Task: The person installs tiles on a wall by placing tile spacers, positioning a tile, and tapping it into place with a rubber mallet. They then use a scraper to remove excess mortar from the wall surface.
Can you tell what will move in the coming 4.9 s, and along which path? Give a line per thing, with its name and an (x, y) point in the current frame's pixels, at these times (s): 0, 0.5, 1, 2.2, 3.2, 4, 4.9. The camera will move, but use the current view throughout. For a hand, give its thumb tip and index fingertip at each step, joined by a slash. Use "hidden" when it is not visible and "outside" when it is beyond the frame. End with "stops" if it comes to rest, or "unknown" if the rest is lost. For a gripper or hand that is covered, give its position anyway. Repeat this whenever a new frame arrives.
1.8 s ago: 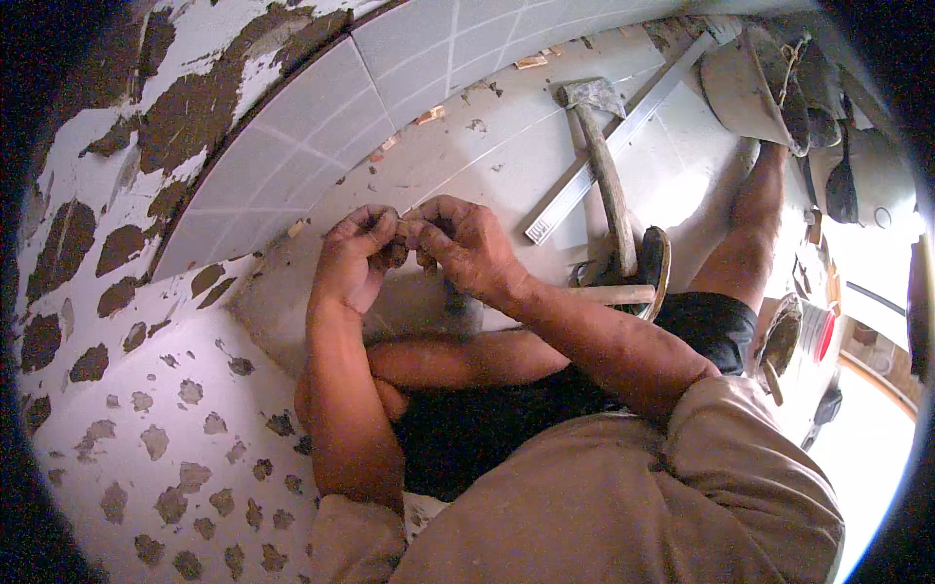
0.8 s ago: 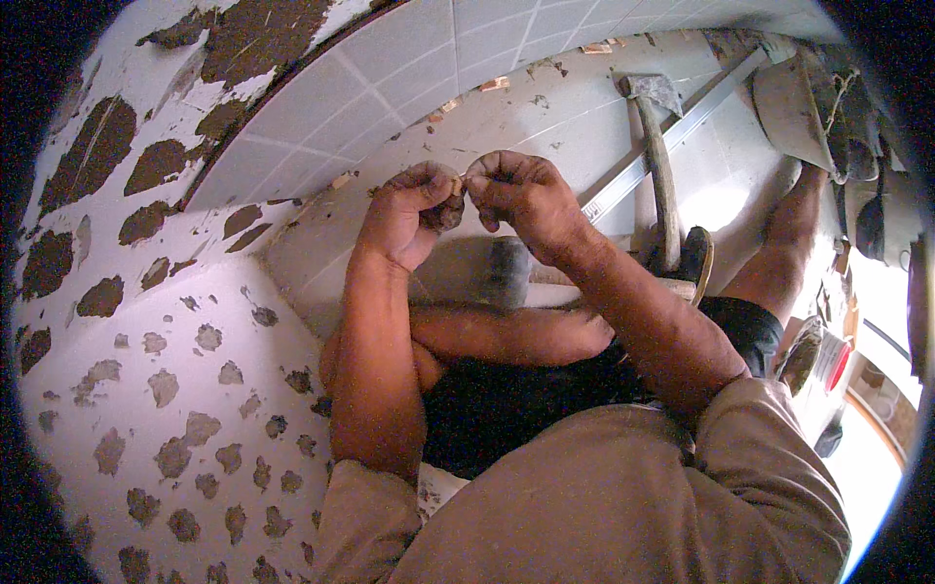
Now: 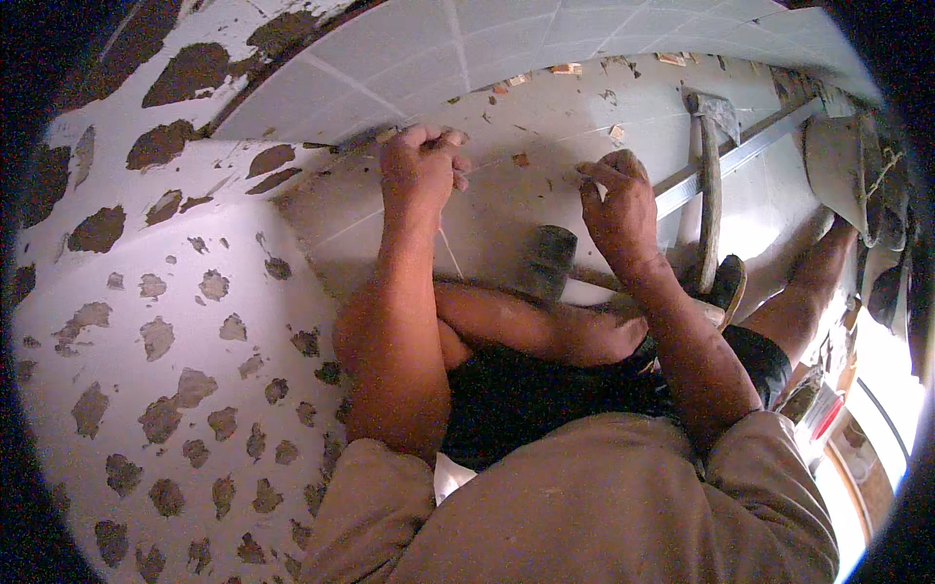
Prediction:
small wooden tile spacer: (459, 139) (474, 145) (491, 152) (505, 147) (423, 127) hidden hidden
left hand: (458, 136)/(461, 143) (498, 161)/(488, 171) (485, 148)/(487, 154) (490, 141)/(503, 149) (343, 139)/(361, 136) (386, 145)/(387, 146) (362, 153)/(367, 145)
right hand: (591, 176)/(588, 174) (538, 165)/(531, 153) (508, 152)/(501, 154) (515, 150)/(517, 148) (422, 133)/(430, 129) (433, 131)/(443, 135) (412, 144)/(403, 133)

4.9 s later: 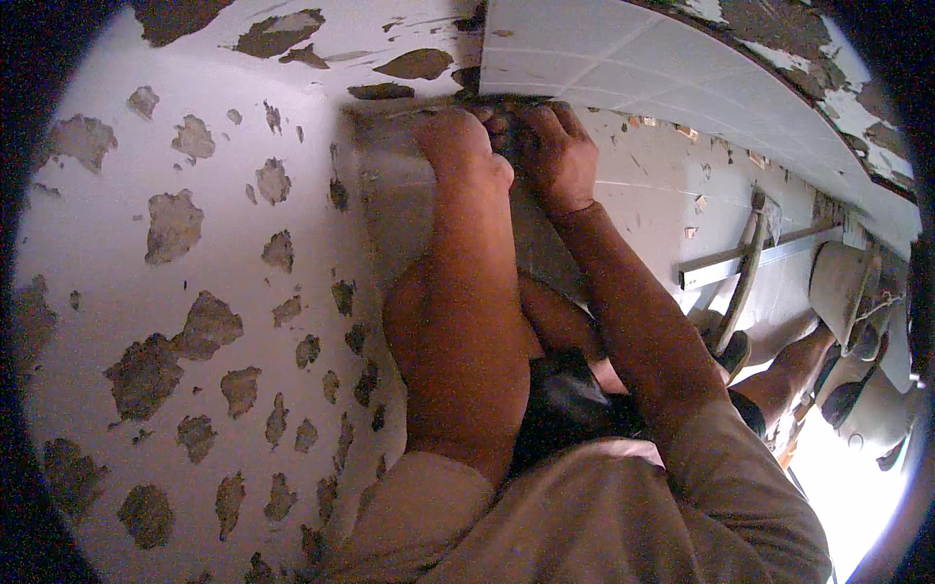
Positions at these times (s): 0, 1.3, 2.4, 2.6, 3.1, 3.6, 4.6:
left hand: (462, 110)/(470, 105) (472, 113)/(477, 107) (466, 95)/(470, 87) (484, 97)/(490, 97) (577, 96)/(579, 100) (591, 105)/(588, 100) (619, 133)/(613, 141)
right hand: (525, 127)/(523, 112) (536, 116)/(541, 113) (565, 139)/(562, 130) (670, 221)/(670, 210) (710, 255)/(707, 249) (684, 234)/(684, 226) (666, 226)/(663, 220)

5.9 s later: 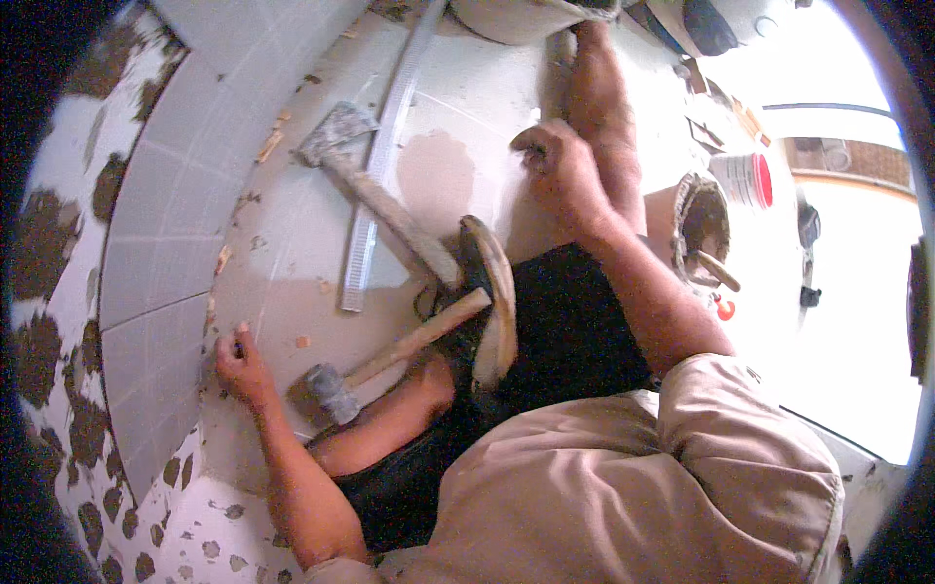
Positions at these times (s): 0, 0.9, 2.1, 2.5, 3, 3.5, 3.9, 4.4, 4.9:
long thin wooden strip: hidden hidden (628, 285) (645, 305) (673, 296) (625, 184) (484, 117) stops
small wooden tile spacer: (324, 289) (324, 289) (324, 289) (324, 289) (324, 289) (323, 293) (321, 296) (320, 300) (274, 296)
left hand: (240, 324)/(237, 343) (233, 340)/(211, 348) (222, 342)/(215, 350) (313, 333)/(305, 336) (641, 393)/(640, 367) (320, 294)/(310, 272) (313, 278)/(305, 271) (313, 298)/(304, 291) (263, 303)/(275, 301)
right hand: (531, 154)/(519, 145) (479, 101)/(476, 86) (650, 311)/(656, 304) (650, 317)/(645, 320) (691, 338)/(683, 344) (690, 272)/(675, 261) (545, 166)/(560, 146) (326, 301)/(331, 299) (279, 295)/(281, 289)

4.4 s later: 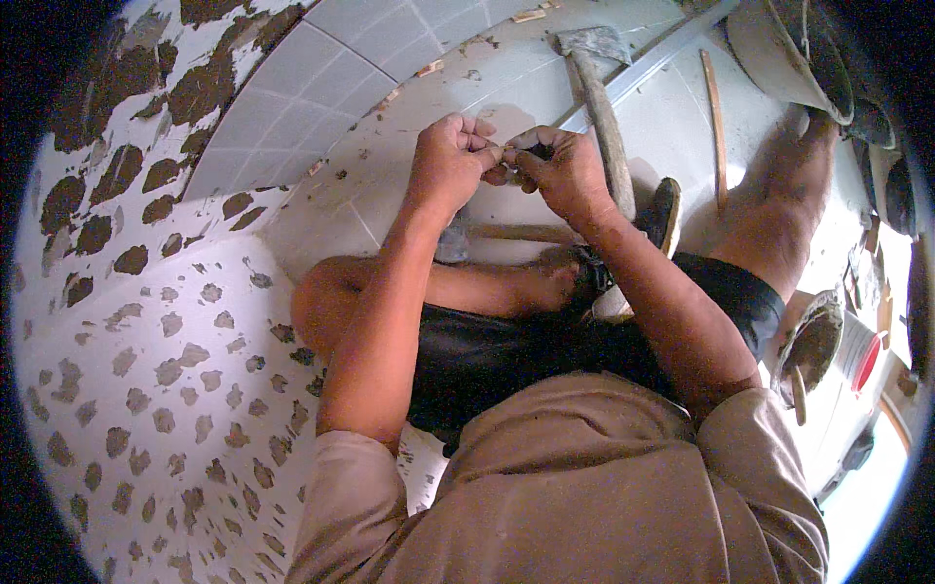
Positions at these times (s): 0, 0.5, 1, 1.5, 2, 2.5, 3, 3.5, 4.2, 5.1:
small wooden tile spacer: (503, 153) (461, 125) (452, 114) (409, 105) (404, 102) (400, 98) (399, 97) hidden hidden hidden
left hand: (502, 145)/(496, 137) (451, 122)/(460, 129) (408, 125)/(416, 127) (333, 122)/(353, 120) (355, 139)/(360, 127) (364, 140)/(368, 128) (368, 137)/(369, 123) (375, 139)/(372, 129) (368, 141)/(367, 130) (330, 126)/(346, 127)
right hand: (510, 156)/(514, 159) (470, 126)/(472, 124) (451, 111)/(453, 107) (410, 106)/(415, 103) (413, 101)/(414, 94) (406, 102)/(414, 96) (405, 98)/(411, 93) (412, 101)/(418, 97) (415, 98)/(418, 94) (407, 105)/(412, 96)

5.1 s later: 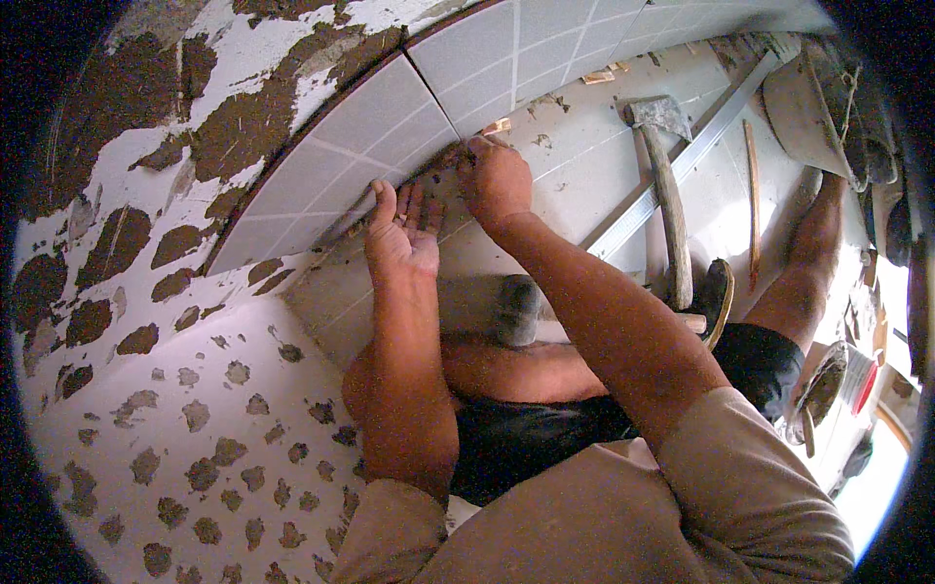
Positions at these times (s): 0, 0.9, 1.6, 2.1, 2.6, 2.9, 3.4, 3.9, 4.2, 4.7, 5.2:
small wooden tile spacer: hidden hidden (448, 159) (439, 161) (435, 164) (431, 169) (442, 159) stops
left hand: (379, 180)/(392, 179) (412, 198)/(403, 181) (412, 195)/(399, 176) (410, 192)/(398, 174) (417, 198)/(406, 181) (411, 196)/(401, 179) (396, 173)/(400, 167) (377, 179)/(393, 184) (378, 177)/(394, 182) (389, 176)/(397, 174) (392, 190)/(401, 187)
right hand: (464, 161)/(468, 151) (456, 162)/(475, 153) (461, 183)/(464, 173) (455, 189)/(458, 174) (461, 192)/(458, 173) (460, 188)/(457, 171) (467, 186)/(462, 170) (463, 182)/(456, 171) (471, 179)/(467, 171) (659, 182)/(680, 160) (594, 315)/(593, 290)

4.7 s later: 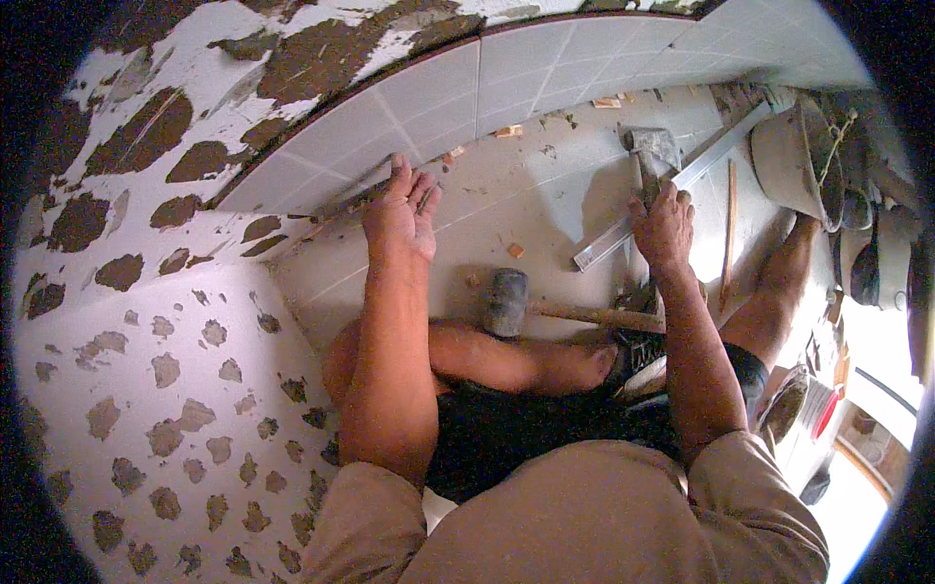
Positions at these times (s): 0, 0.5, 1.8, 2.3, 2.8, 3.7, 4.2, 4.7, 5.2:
rubber mallet with wooden handle: (564, 311) (564, 311) (544, 332) (485, 301) (469, 300) (482, 302) (454, 292) (521, 298) (603, 298)
left hand: (399, 161)/(402, 162) (395, 177)/(402, 177) (319, 193)/(377, 187) (320, 215)/(397, 175) (320, 213)/(383, 181) (307, 201)/(373, 182) (295, 221)/(371, 181) (298, 198)/(373, 190) (305, 191)/(373, 190)
right hand: (643, 204)/(665, 187) (573, 318)/(573, 295) (557, 382)/(551, 370) (508, 324)/(506, 320) (477, 334)/(480, 327) (492, 325)/(492, 316) (477, 332)/(477, 321) (517, 326)/(516, 318) (596, 322)/(589, 294)

